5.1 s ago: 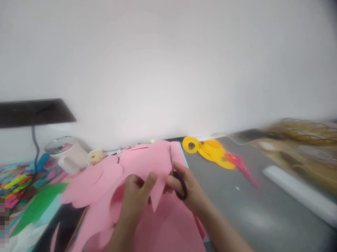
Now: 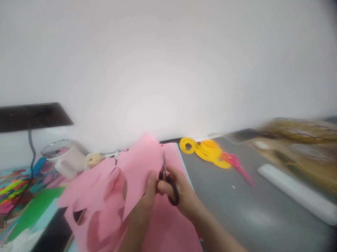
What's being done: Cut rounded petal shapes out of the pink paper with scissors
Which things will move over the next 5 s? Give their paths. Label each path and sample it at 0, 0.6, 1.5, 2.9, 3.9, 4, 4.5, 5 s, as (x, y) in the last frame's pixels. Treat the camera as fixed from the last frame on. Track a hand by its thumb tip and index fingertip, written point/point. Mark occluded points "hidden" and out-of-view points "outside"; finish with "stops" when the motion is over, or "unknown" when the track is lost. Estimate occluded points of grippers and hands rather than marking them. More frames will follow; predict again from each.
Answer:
black-handled scissors: (166, 176) (163, 180) (164, 179) (162, 182) stops
pink paper sheet with cutouts: (133, 171) (131, 173) hidden (127, 175) stops
left hand: (154, 169)/(153, 177) (151, 169)/(157, 190) unknown
right hand: (152, 185)/(163, 184) (149, 188)/(156, 182) (150, 189)/(157, 180) (146, 192)/(154, 183) (147, 193)/(153, 181) (146, 194)/(153, 181) (146, 193)/(154, 177) (144, 193)/(152, 178)

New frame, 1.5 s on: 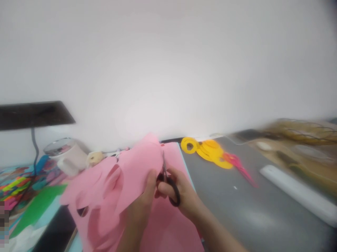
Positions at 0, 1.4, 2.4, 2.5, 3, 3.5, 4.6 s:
right hand: (153, 187)/(159, 179) (148, 191)/(156, 182) (149, 192)/(155, 180) (148, 192)/(155, 180) (148, 191)/(156, 176) (146, 191)/(154, 176) (148, 190)/(154, 173)

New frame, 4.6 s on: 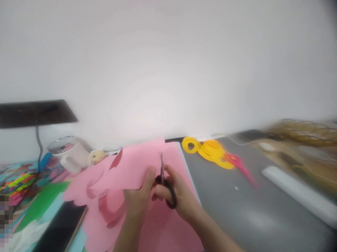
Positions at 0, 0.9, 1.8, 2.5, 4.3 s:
right hand: (148, 189)/(154, 172) (150, 189)/(155, 173) (148, 192)/(155, 174) (149, 191)/(153, 176) (149, 195)/(155, 183)

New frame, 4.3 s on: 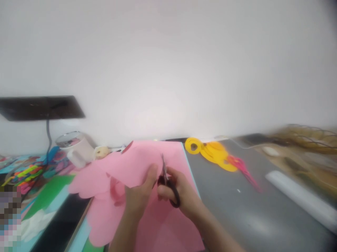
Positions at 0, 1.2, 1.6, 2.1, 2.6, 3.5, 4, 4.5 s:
black-handled scissors: (166, 180) (166, 180) (166, 181) (165, 181) (165, 180) (166, 179) (165, 180) (155, 180)
pink paper sheet with cutouts: (141, 164) (142, 163) (141, 163) (140, 162) (139, 160) (141, 161) (133, 156) (126, 152)
right hand: (153, 191)/(158, 180) (153, 191)/(160, 183) (152, 193)/(160, 182) (150, 191)/(158, 183) (150, 191)/(156, 181) (153, 190)/(155, 183) (153, 191)/(156, 185) (156, 194)/(153, 175)

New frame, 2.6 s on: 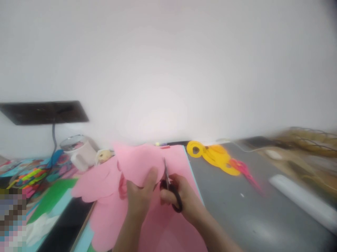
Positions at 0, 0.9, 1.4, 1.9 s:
black-handled scissors: (168, 184) (169, 183) (168, 183) (158, 184)
pink paper sheet with cutouts: (142, 164) (144, 165) (136, 160) (129, 156)
right hand: (154, 195)/(159, 185) (157, 194)/(158, 186) (157, 195)/(159, 189) (158, 198)/(156, 178)

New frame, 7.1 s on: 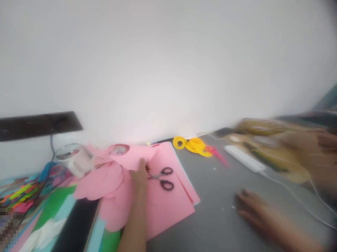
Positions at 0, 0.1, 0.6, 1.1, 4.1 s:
black-handled scissors: (160, 178) (160, 178) (165, 177) (160, 167) (166, 162)
pink paper sheet with cutouts: (132, 156) (132, 156) (128, 155) (131, 155) (147, 156)
left hand: (144, 158)/(147, 165) (145, 158)/(148, 165) (140, 156)/(140, 158) (144, 155)/(142, 157) (154, 158)/(150, 158)

